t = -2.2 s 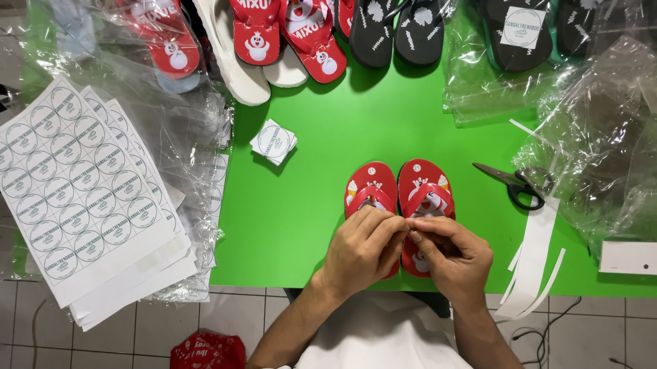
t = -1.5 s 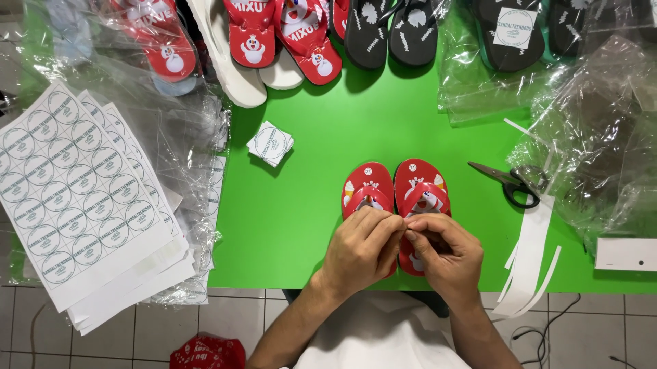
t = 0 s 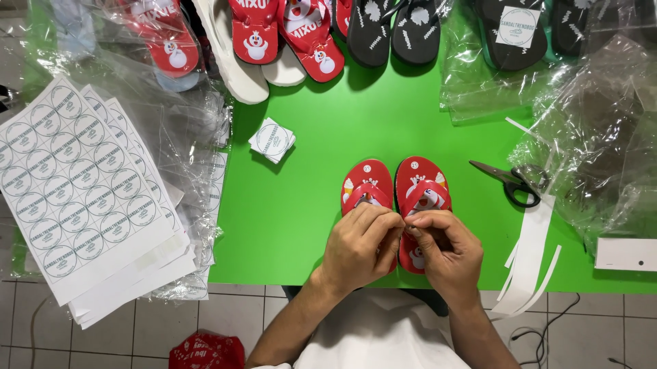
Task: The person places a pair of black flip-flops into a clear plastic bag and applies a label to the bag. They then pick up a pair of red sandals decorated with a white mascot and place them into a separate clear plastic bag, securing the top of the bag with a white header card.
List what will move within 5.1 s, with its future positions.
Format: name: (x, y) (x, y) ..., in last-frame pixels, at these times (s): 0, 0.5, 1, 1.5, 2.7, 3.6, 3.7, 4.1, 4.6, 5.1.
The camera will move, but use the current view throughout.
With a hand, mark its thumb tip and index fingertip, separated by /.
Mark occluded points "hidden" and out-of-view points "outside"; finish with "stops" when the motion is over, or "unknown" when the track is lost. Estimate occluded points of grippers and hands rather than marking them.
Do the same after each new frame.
clear plastic bag with white header card: (626, 211) (626, 211) (626, 211) (626, 211) hidden (432, 231) (436, 237) (481, 223) (532, 224) (529, 222)
left hand: (399, 226)/(397, 225) (375, 230)/(383, 218) (378, 259)/(382, 250) (349, 262)/(352, 253) (363, 266)/(365, 260) (378, 270)/(343, 219) (370, 256)/(343, 210) (375, 246)/(356, 194) (389, 229)/(367, 175) (393, 226)/(391, 183)
right hand: (414, 228)/(415, 225) (462, 238)/(473, 238) unknown

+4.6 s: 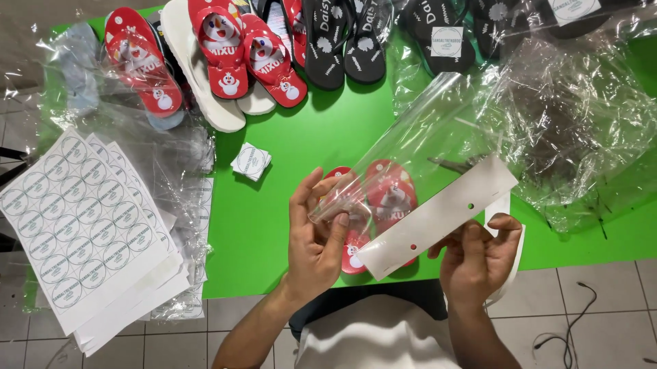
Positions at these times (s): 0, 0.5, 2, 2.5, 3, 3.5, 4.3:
clear plastic bag with white header card: (421, 177) (420, 176) (337, 127) (332, 130) (331, 126) (341, 125) (357, 122)
left hand: (344, 216)/(319, 172) (349, 215)/(337, 174) (372, 201)/(371, 195) (367, 204)/(369, 198) (360, 193)/(368, 175) (360, 189)/(362, 178) (369, 207)/(363, 178)
right hand: (473, 230)/(490, 227) (440, 237)/(480, 211) (395, 207)/(424, 177) (396, 205)/(420, 181) (393, 205)/(442, 169) (395, 207)/(448, 172) (418, 210)/(466, 170)

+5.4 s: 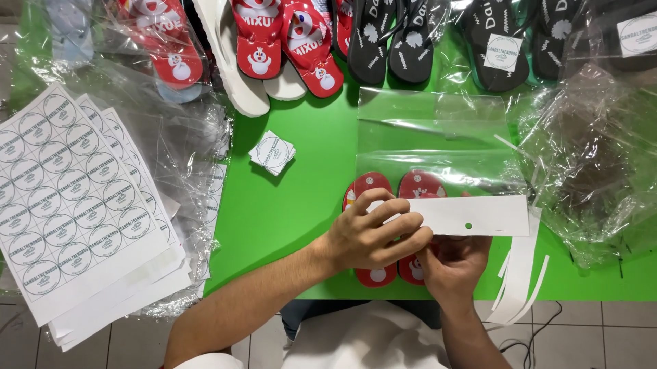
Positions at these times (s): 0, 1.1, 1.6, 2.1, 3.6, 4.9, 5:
clear plastic bag with white header card: (441, 162) (445, 161) (477, 172) (471, 167) (459, 130) (404, 87) (395, 83)
left hand: (419, 225)/(421, 230) (416, 225)/(415, 226) (410, 215)/(401, 177) (395, 199)/(399, 192) (402, 207)/(407, 204) (370, 157)/(394, 148) (357, 150)/(393, 140)
right hand: (415, 239)/(468, 200) (420, 236)/(477, 206) (439, 231)/(499, 198) (458, 234)/(491, 194) (451, 242)/(534, 216) (429, 241)/(445, 214) (414, 258)/(421, 234)

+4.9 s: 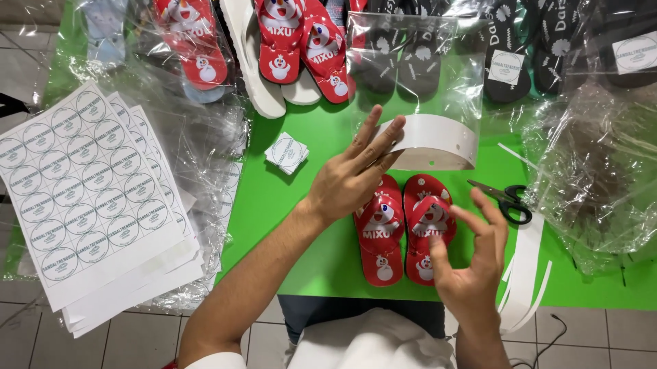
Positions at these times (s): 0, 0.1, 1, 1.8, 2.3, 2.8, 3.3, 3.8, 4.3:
pair of red mascot sandals: (403, 229) (403, 229) (406, 234) (428, 228) (430, 214) (427, 216) (419, 218) (419, 215) (423, 209)
clear plastic bag with white header card: (416, 90) (408, 86) (410, 89) (411, 101) (422, 108) (406, 127) (395, 130) (397, 134) (403, 151)
left hand: (382, 154)/(405, 146) (370, 148)/(405, 138) (366, 149)/(410, 143) (402, 177)/(425, 175) (417, 194)/(438, 191) (355, 184)/(346, 166) (340, 160)/(399, 133) (346, 182)/(419, 150) (357, 199)/(429, 196)
right hand: (436, 237)/(452, 210) (421, 253)/(429, 229) (395, 267)/(398, 228) (424, 258)/(429, 215) (422, 247)/(430, 207) (423, 253)/(431, 217) (413, 256)/(419, 220) (410, 251)/(419, 216) (414, 249)/(415, 219)

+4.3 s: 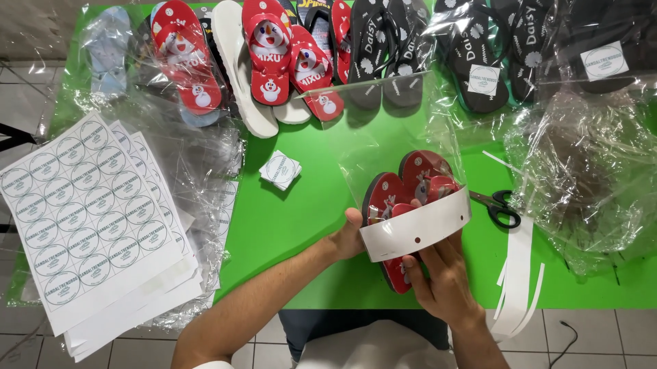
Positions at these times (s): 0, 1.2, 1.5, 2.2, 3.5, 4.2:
pair of red mascot sandals: (413, 218) (439, 176) (432, 168) (423, 167) (399, 164) (399, 166)
clear plastic bag with white header card: (390, 164) (440, 203) (433, 206) (426, 198) (410, 191) (410, 195)
left hand: (349, 211)/(420, 206) (408, 282)/(412, 271) (403, 294)/(426, 275) (362, 168)/(365, 146) (363, 171)/(350, 133) (352, 153)/(345, 167)
right hand: (406, 258)/(405, 228) (423, 210)/(441, 168) (414, 204)/(434, 159) (398, 194)/(416, 159) (413, 292)/(412, 290) (482, 193)/(480, 179)

